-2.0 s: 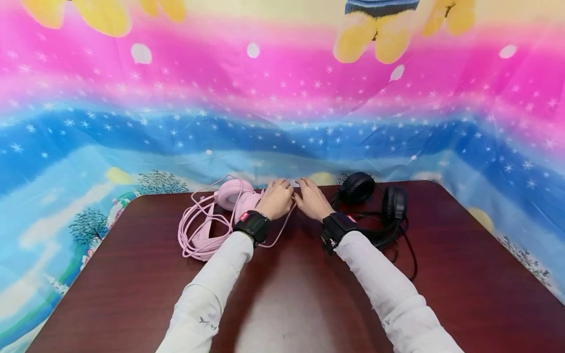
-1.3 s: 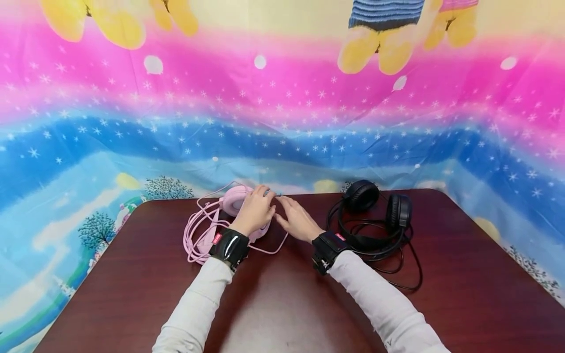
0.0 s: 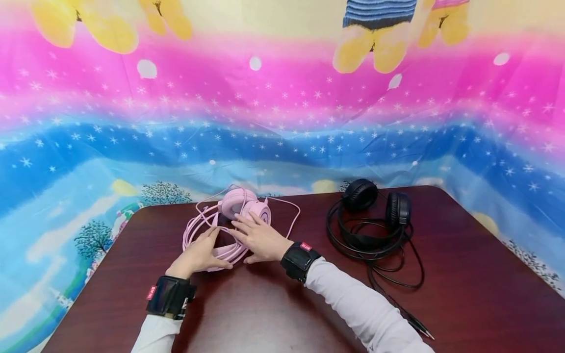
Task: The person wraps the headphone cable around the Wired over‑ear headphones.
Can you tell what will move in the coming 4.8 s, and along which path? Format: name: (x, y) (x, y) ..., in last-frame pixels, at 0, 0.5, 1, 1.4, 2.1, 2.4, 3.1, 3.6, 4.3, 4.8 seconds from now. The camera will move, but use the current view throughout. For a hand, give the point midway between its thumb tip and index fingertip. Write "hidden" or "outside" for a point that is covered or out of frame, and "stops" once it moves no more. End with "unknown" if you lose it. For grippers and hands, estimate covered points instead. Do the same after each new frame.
pink wired over-ear headphones: (231, 222) (230, 222) (231, 222) (240, 221) (257, 220) (257, 223) (261, 223) (265, 226) (266, 241) (267, 233)
left hand: (225, 248) (224, 261) (227, 262) (236, 257) (248, 260) (246, 262) (248, 258) (252, 255) (178, 204) (200, 223)
right hand: (236, 247) (235, 251) (239, 250) (248, 248) (264, 244) (289, 211) (297, 220) (297, 221) (301, 233) (308, 220)

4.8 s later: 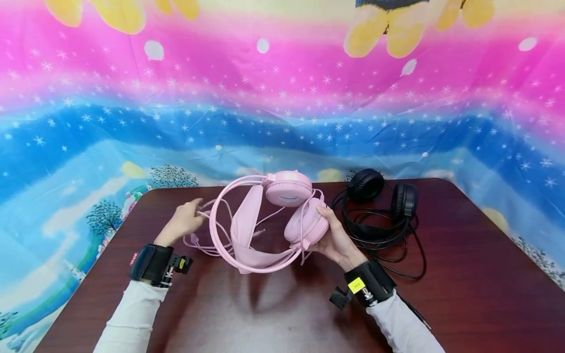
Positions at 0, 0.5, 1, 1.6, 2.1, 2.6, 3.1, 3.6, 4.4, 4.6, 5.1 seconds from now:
pink wired over-ear headphones: (269, 221) (271, 213) (266, 208) (264, 206) (263, 208) (266, 208) (261, 208) (262, 207) (255, 203) stops
left hand: (205, 208) (209, 186) (263, 243) (247, 241) (248, 241) (245, 242) (241, 240) (244, 249) (219, 241) (219, 241) (214, 240)
right hand: (312, 210) (313, 207) (301, 208) (304, 204) (303, 205) (302, 207) (297, 207) (299, 206) (302, 210) (318, 211) (342, 201)

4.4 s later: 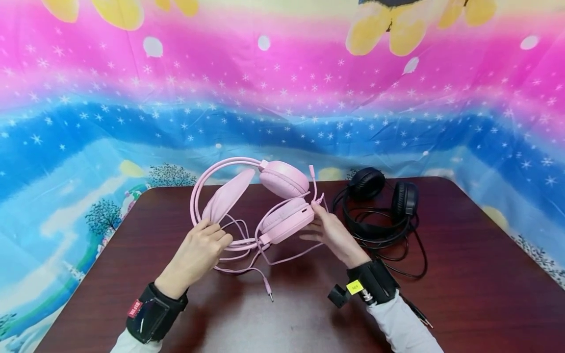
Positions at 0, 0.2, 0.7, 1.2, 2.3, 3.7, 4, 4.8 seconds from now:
pink wired over-ear headphones: (257, 203) (257, 205) (254, 205) (256, 204) (241, 202) (252, 207) (241, 203) (253, 205)
left hand: (221, 242) (221, 242) (216, 241) (221, 240) (203, 238) (205, 245) (200, 241) (212, 245)
right hand: (304, 210) (320, 210) (344, 200) (287, 243) (345, 181) (329, 160) unknown

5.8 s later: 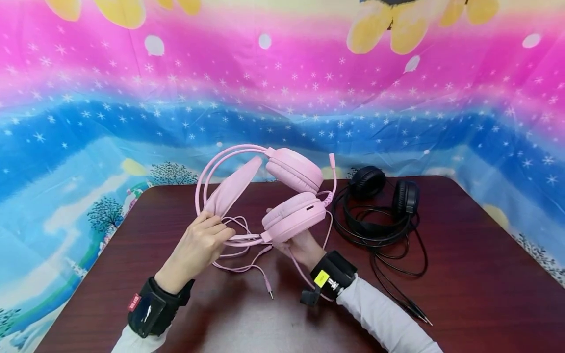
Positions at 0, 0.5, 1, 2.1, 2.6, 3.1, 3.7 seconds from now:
pink wired over-ear headphones: (266, 194) (263, 195) (262, 195) (269, 203) (269, 204) (278, 211) (276, 213)
left hand: (227, 234) (230, 235) (231, 232) (240, 239) (238, 240) (239, 243) (231, 246)

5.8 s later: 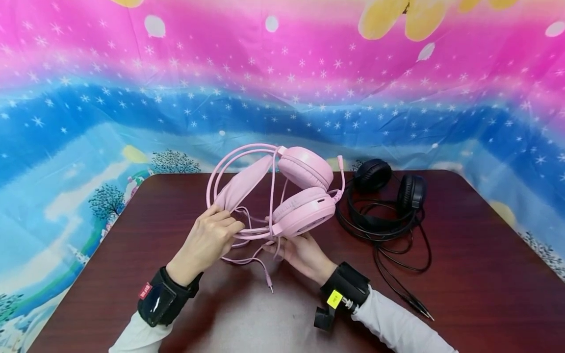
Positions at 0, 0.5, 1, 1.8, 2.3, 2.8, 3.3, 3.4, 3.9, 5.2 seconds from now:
pink wired over-ear headphones: (274, 193) (276, 189) (276, 189) (270, 194) (275, 201) (277, 203) (281, 207) (281, 206) (290, 211) (288, 214)
left hand: (233, 229) (240, 225) (237, 226) (232, 232) (239, 235) (241, 239) (241, 242) (241, 242) (246, 243) (237, 246)
right hand: (278, 225) (272, 233) (280, 246) (286, 241) (288, 237) (312, 200) (328, 178) (329, 174) (314, 168) unknown

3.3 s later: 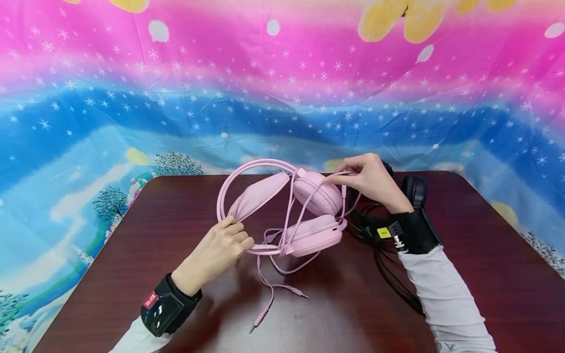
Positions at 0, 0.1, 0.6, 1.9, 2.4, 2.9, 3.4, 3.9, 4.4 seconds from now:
pink wired over-ear headphones: (282, 207) (282, 207) (291, 211) (289, 214) (285, 208) (286, 205) (285, 196) (281, 193) (281, 192)
right hand: (328, 179) (329, 175) (314, 169) unknown

